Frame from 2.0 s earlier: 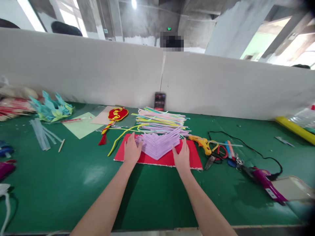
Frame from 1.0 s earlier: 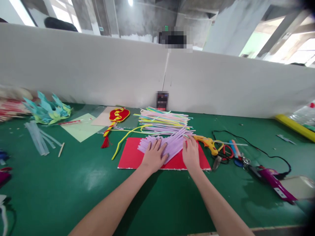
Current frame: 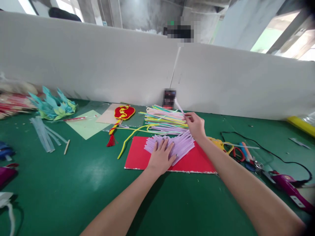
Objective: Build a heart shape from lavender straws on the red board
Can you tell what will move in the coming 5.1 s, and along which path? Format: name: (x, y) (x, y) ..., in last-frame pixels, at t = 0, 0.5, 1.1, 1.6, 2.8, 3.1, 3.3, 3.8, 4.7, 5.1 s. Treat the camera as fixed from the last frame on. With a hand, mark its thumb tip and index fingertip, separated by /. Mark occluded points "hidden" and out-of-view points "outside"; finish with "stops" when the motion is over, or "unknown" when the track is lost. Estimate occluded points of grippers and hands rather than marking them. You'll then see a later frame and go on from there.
V-shaped lavender straw panel: (168, 147) (168, 147) (169, 149) (171, 150) (173, 152) (173, 153) (173, 153) (172, 149) (171, 147) (169, 151)
single lavender straw: (185, 115) (184, 145) (190, 152) (193, 152) (193, 152) (192, 152) (193, 152) (196, 152) (223, 157) (229, 165)
left hand: (175, 155)/(174, 143) (169, 151)/(171, 143) (154, 142)/(153, 133) (152, 138)/(149, 130) (152, 139)/(152, 142) (151, 137)/(153, 142) (153, 135)/(154, 140) (160, 139)/(155, 130) (156, 138)/(153, 130) (156, 138)/(153, 130)
right hand: (185, 117)/(183, 116) (191, 141)/(188, 140) (188, 145)/(192, 148) (192, 145)/(194, 147) (192, 146)/(194, 147) (192, 145)/(194, 147) (193, 145)/(194, 147) (193, 143)/(196, 145) (197, 137)/(195, 143) (209, 137)/(203, 140)

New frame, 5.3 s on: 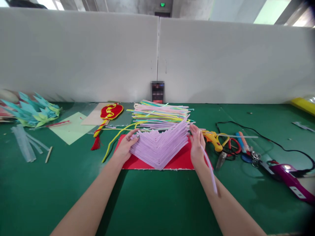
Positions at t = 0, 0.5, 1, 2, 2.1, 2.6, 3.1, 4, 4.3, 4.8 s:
V-shaped lavender straw panel: (159, 149) (156, 140) (161, 136) (162, 138) (162, 138) (163, 139) (163, 139) (164, 139) (162, 137) (162, 137)
single lavender straw: (207, 157) (223, 151) (224, 151) (218, 144) (219, 145) (220, 149) (229, 160) (177, 148) (201, 147) (207, 152)
left hand: (141, 137)/(139, 129) (135, 129)/(132, 123) (145, 125)/(144, 121) (146, 138)/(147, 128) (146, 138)/(147, 128) (148, 139)/(148, 129) (151, 140)/(152, 128) (159, 149)/(162, 136) (176, 156)/(178, 143) (176, 158)/(178, 146)
right hand: (199, 131)/(193, 127) (202, 131)/(191, 136) (201, 131)/(191, 137) (198, 131)/(189, 139) (198, 132)/(189, 139) (200, 135)/(189, 142) (206, 138)/(195, 145) (179, 142)/(177, 137) (195, 136)/(187, 134) (193, 136)/(186, 138)

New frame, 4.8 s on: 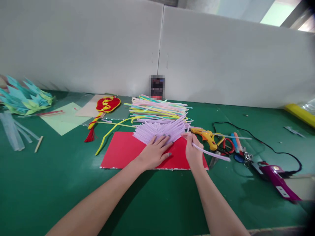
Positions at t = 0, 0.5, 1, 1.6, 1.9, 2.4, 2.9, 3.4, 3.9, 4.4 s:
single lavender straw: (202, 150) (197, 149) (190, 148) (189, 145) (188, 146) (186, 157) (162, 156) (156, 147) (160, 152) (161, 157)
left hand: (172, 154)/(174, 142) (172, 155)/(174, 143) (172, 155)/(174, 142) (172, 156)/(174, 142) (172, 158)/(172, 143) (170, 155)/(173, 141) (168, 165)/(167, 144) (155, 146)/(155, 146) (157, 150)/(158, 152) (159, 154)/(158, 155)
right hand: (189, 134)/(182, 135) (187, 134)/(180, 137) (187, 134)/(182, 136) (184, 136)/(180, 137) (183, 137)/(180, 137) (181, 137)/(177, 133) (176, 144)/(166, 134) (165, 150)/(160, 149) (162, 154)/(160, 154) (163, 158)/(162, 160)

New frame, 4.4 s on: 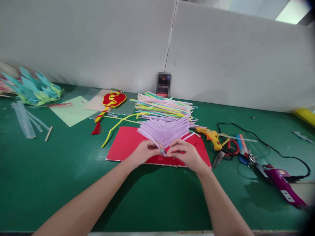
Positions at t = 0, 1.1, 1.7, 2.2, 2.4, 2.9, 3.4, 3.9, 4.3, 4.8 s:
single lavender straw: (166, 153) (166, 154) (165, 153) (168, 148) (168, 149) (167, 146) (167, 146) (165, 147) (167, 146) (172, 147)
left hand: (164, 150)/(163, 151) (151, 133)/(154, 127) (153, 134)/(152, 126) (165, 151)/(165, 152) (165, 151)/(164, 155) (166, 149)/(164, 152) (165, 149)/(163, 151) (163, 148)/(161, 154) (159, 140)/(157, 146) (167, 148)/(164, 155)
right hand: (168, 154)/(166, 155) (167, 154)/(166, 157) (166, 154)/(164, 157) (168, 149)/(165, 150) (168, 148)/(165, 150) (174, 143)/(171, 143) (171, 144)/(170, 144) (168, 147)/(164, 148) (170, 144)/(168, 147) (172, 138)/(164, 135)

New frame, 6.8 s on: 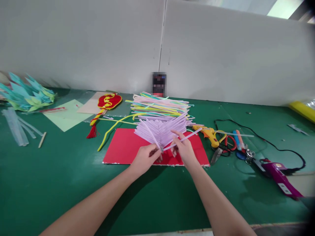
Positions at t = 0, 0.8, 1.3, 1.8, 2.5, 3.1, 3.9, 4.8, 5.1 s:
left hand: (162, 151)/(160, 158) (160, 146)/(158, 153) (159, 144)/(157, 145) (147, 138)/(148, 137) (140, 128)/(140, 132) (138, 129)/(139, 131) (148, 134)/(147, 137) (156, 142)/(154, 143) (156, 142)/(157, 145)
right hand: (173, 135)/(171, 131) (166, 140)/(165, 142) (161, 145)/(162, 151) (161, 150)/(163, 158) (163, 150)/(165, 157) (163, 147)/(164, 156) (178, 133)/(177, 137) (160, 146)/(162, 145) (157, 149)/(160, 150)

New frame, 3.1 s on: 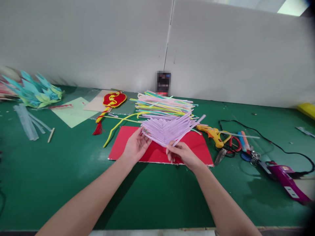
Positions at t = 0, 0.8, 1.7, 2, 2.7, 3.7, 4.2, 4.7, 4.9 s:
single lavender straw: (173, 146) (172, 142) (172, 144) (174, 144) (172, 144) (172, 141) (179, 139) (172, 142) (172, 142)
left hand: (143, 127)/(143, 129) (153, 132)/(152, 135) (161, 140)/(159, 141) (161, 141)/(161, 143) (144, 127)/(145, 128) (165, 145)/(164, 150) (161, 142)/(161, 139) (164, 145)/(162, 153) (163, 144)/(160, 151)
right hand: (167, 145)/(168, 154) (183, 132)/(182, 136) (165, 144)/(166, 144) (162, 147)/(164, 148) (164, 146)/(166, 150) (169, 139)/(167, 148) (173, 136)/(170, 149) (170, 138)/(167, 152) (178, 134)/(168, 139)

